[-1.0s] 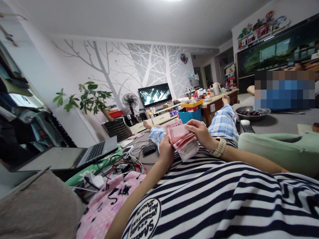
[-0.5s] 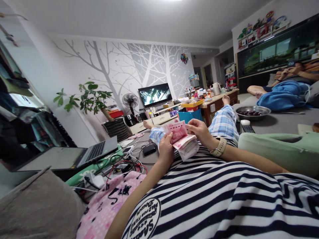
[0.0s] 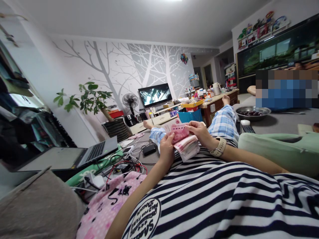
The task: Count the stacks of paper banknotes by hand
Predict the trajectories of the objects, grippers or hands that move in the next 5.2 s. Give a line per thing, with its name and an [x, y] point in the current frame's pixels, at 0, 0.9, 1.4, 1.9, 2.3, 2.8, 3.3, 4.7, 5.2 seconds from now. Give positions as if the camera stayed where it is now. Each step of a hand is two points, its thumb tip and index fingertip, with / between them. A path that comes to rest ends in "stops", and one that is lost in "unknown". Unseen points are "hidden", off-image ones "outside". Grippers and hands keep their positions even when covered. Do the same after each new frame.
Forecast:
left hand: [174, 133]/[176, 132] [170, 136]/[176, 137] [171, 137]/[177, 139] [170, 136]/[176, 137] [173, 137]/[176, 136] [174, 133]/[175, 133] [170, 134]/[174, 135] [174, 133]/[176, 132] [169, 134]/[174, 135]

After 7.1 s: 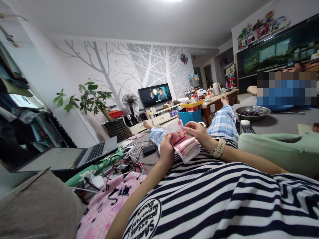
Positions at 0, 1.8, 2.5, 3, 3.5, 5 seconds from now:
stack of paper banknotes: [183, 142] [184, 142] [184, 142] [184, 142] [181, 141] [177, 145]
right hand: [183, 128]/[186, 129] [183, 129]/[188, 128] [185, 129]/[188, 126] [185, 128]/[187, 125] [185, 128]/[183, 127] [177, 144]/[174, 142]

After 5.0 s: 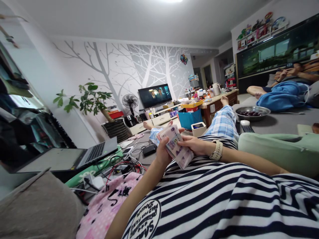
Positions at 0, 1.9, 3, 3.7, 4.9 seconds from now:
stack of paper banknotes: [176, 146] [171, 139] [169, 144] stops
left hand: [169, 137]/[173, 124] [166, 133]/[172, 127] [164, 138]/[167, 127] [164, 139]/[170, 128] [164, 138]/[171, 128]

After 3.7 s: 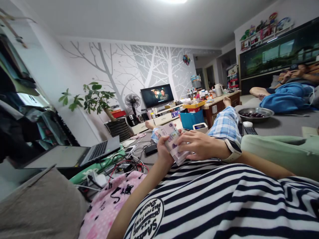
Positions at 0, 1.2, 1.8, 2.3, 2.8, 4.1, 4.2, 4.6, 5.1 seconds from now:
stack of paper banknotes: [172, 143] [174, 141] [180, 146] [182, 145] [182, 143] [182, 140] [181, 138] [186, 129] [185, 135]
right hand: [186, 157]/[179, 153] [187, 155]/[179, 151] [181, 141]/[173, 128] [185, 141]/[176, 127] [188, 138]/[175, 123] [183, 148]/[180, 144] [183, 144]/[180, 140] [184, 137]/[181, 134] [184, 148]/[177, 141]

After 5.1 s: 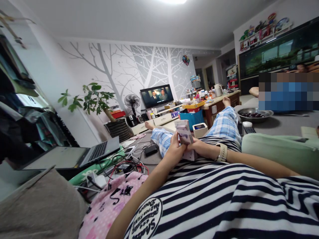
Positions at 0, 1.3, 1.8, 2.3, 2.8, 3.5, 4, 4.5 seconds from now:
stack of paper banknotes: [185, 137] [195, 132] [187, 150] [188, 138] [187, 150] [187, 137] [183, 134] [184, 132]
left hand: [186, 145]/[182, 130] [177, 137]/[177, 141] [177, 136]/[177, 141] [181, 147]/[192, 134] [185, 144]/[187, 143] [179, 139]/[178, 141] [186, 137]/[185, 136] [184, 135]/[181, 129]
right hand: [185, 151]/[177, 143] [194, 145]/[184, 134] [194, 164]/[179, 155] [191, 149]/[181, 138] [186, 152]/[182, 149] [192, 149]/[183, 129] [186, 133]/[185, 134] [190, 133]/[187, 133]

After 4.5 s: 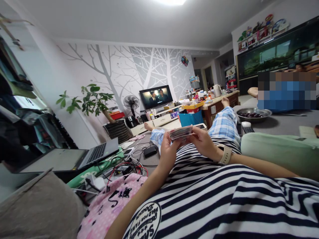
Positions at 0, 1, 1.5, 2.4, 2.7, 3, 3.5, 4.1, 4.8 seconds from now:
left hand: [181, 137]/[177, 131] [182, 136]/[186, 135] [178, 135]/[184, 135] [178, 135]/[182, 134] [178, 136]/[182, 133] [177, 134]/[182, 132] [176, 135]/[180, 133] stops
right hand: [186, 135]/[183, 135] [187, 135]/[187, 136] [189, 130]/[185, 137] [188, 134]/[183, 135] [188, 132]/[183, 135] [189, 132]/[183, 133] [188, 131]/[183, 133] [182, 132]/[188, 136] [186, 137]/[189, 141]

